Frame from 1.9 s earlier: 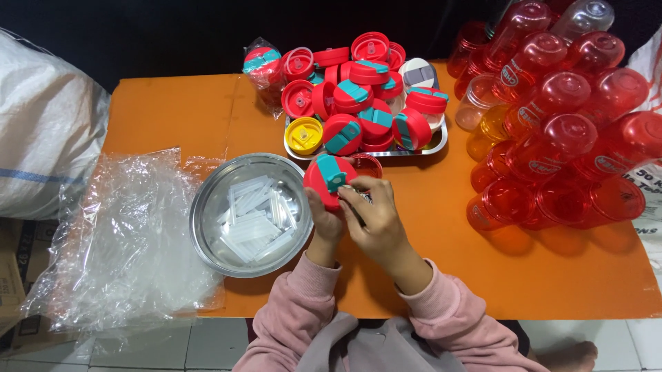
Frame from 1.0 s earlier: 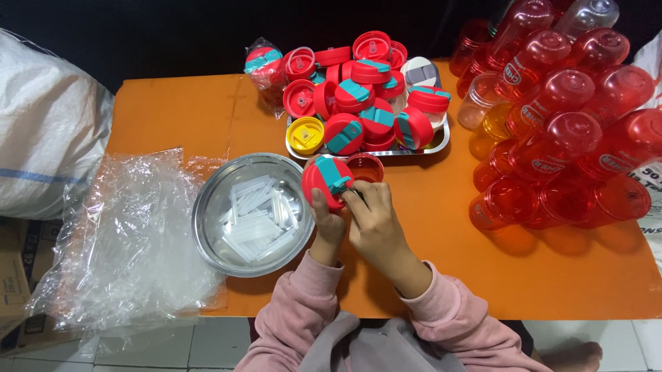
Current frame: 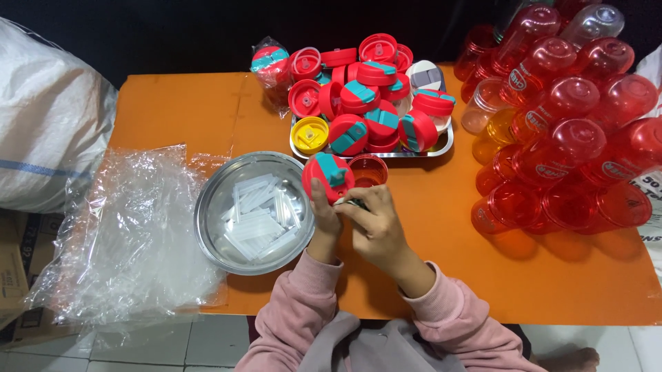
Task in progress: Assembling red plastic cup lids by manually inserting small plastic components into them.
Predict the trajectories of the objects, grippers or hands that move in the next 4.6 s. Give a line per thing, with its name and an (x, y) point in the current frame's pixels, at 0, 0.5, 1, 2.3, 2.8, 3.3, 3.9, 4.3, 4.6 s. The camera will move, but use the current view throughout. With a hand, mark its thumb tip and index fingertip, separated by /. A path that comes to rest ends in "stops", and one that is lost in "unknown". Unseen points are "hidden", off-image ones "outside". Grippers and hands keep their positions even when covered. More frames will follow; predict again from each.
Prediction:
red lid with teal flip tab: (328, 177) (324, 179) (324, 177) (323, 177) (333, 179) (343, 184) (334, 183) stops
green and white patterned cloth: (355, 203) (356, 195) (355, 196) (359, 192) (365, 190) (367, 194) (362, 194) stops
left hand: (312, 178)/(321, 161) (305, 183)/(306, 157) (308, 178)/(307, 154) (304, 177)/(312, 157) (307, 185)/(320, 155) (318, 213)/(335, 159) (307, 190)/(324, 160) (313, 182)/(324, 156) (312, 185)/(323, 156)
right hand: (349, 207)/(334, 209) (350, 199)/(341, 200) (348, 201)/(338, 202) (353, 196)/(343, 196) (355, 194)/(349, 195) (359, 194)/(351, 195) (367, 197)/(347, 188) (364, 193)/(342, 185) (367, 192)/(355, 186)

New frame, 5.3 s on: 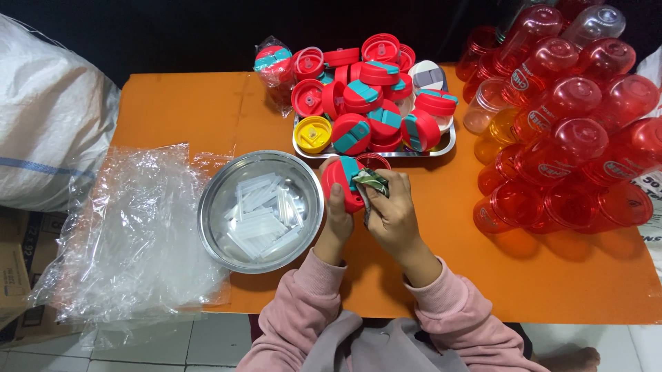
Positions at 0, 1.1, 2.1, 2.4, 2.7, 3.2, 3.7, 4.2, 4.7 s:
red lid with teal flip tab: (344, 182) (339, 182) (350, 184) (352, 180) (380, 187) (374, 204) (378, 203) (325, 171) (325, 153)
green and white patterned cloth: (370, 187) (361, 194) (394, 215) stops
clear plastic straw: hidden hidden (372, 218) (372, 218) (372, 218) (372, 218) (372, 218) (372, 218) (353, 229)
left hand: (337, 187)/(339, 157) (317, 185)/(327, 158) (315, 183)/(337, 151) (327, 174)/(353, 154) (361, 210)/(371, 161) (380, 208)/(374, 190) (380, 200)/(375, 187) (307, 162)/(306, 154) (297, 169)/(305, 142)
right hand: (372, 190)/(359, 188) (370, 193)/(356, 193) (382, 186)/(371, 168) (351, 210)/(354, 187) (387, 188)/(387, 183) (378, 194)/(379, 191) (378, 203)/(394, 159) (406, 242)/(381, 227) (377, 224)/(376, 217)

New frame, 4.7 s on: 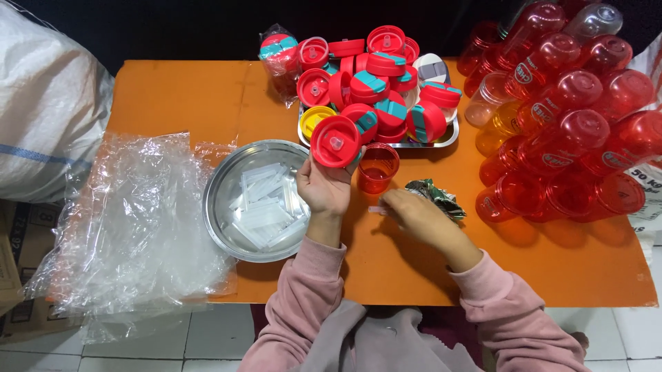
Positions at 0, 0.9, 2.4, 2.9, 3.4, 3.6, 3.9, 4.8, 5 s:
red lid with teal flip tab: (335, 142) (339, 162) (342, 168) (342, 163) (421, 134) (423, 132) (384, 151) (373, 156) (373, 157)
clear plastic straw: (380, 210) (367, 140) (382, 149) (338, 150) (401, 113) (402, 123) hidden hidden hidden
left hand: (308, 157)/(316, 131) (305, 160)/(327, 146) (312, 164)/(328, 143) (317, 149)/(335, 137) (397, 196)/(353, 132) (396, 186)/(359, 133) (384, 177)/(363, 138) stops
right hand: (384, 213)/(383, 206) (362, 167)/(360, 164) (367, 166)/(366, 162) (332, 195)/(357, 133) (415, 150)/(444, 105) (405, 154)/(440, 110) (364, 165)/(371, 134) (373, 178)/(360, 160) (376, 178)/(365, 162)

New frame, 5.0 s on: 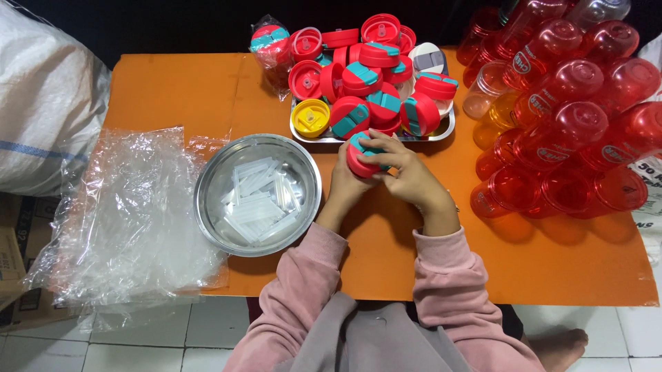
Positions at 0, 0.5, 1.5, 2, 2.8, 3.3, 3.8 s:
red lid with teal flip tab: (367, 154) (368, 154) (375, 153) (375, 153) (371, 154) (381, 153) (381, 147)
left hand: (383, 176)/(358, 138) (372, 157)/(357, 139) (376, 178)/(364, 142) (383, 180)/(361, 145) (379, 181)/(357, 142) (396, 185)/(368, 135) (392, 174)/(361, 143)
right hand: (371, 176)/(358, 160) (361, 180)/(357, 145) (362, 177)/(366, 136) (361, 175)/(365, 136) (358, 183)/(361, 136) (369, 176)/(375, 134) (375, 168)/(378, 126)

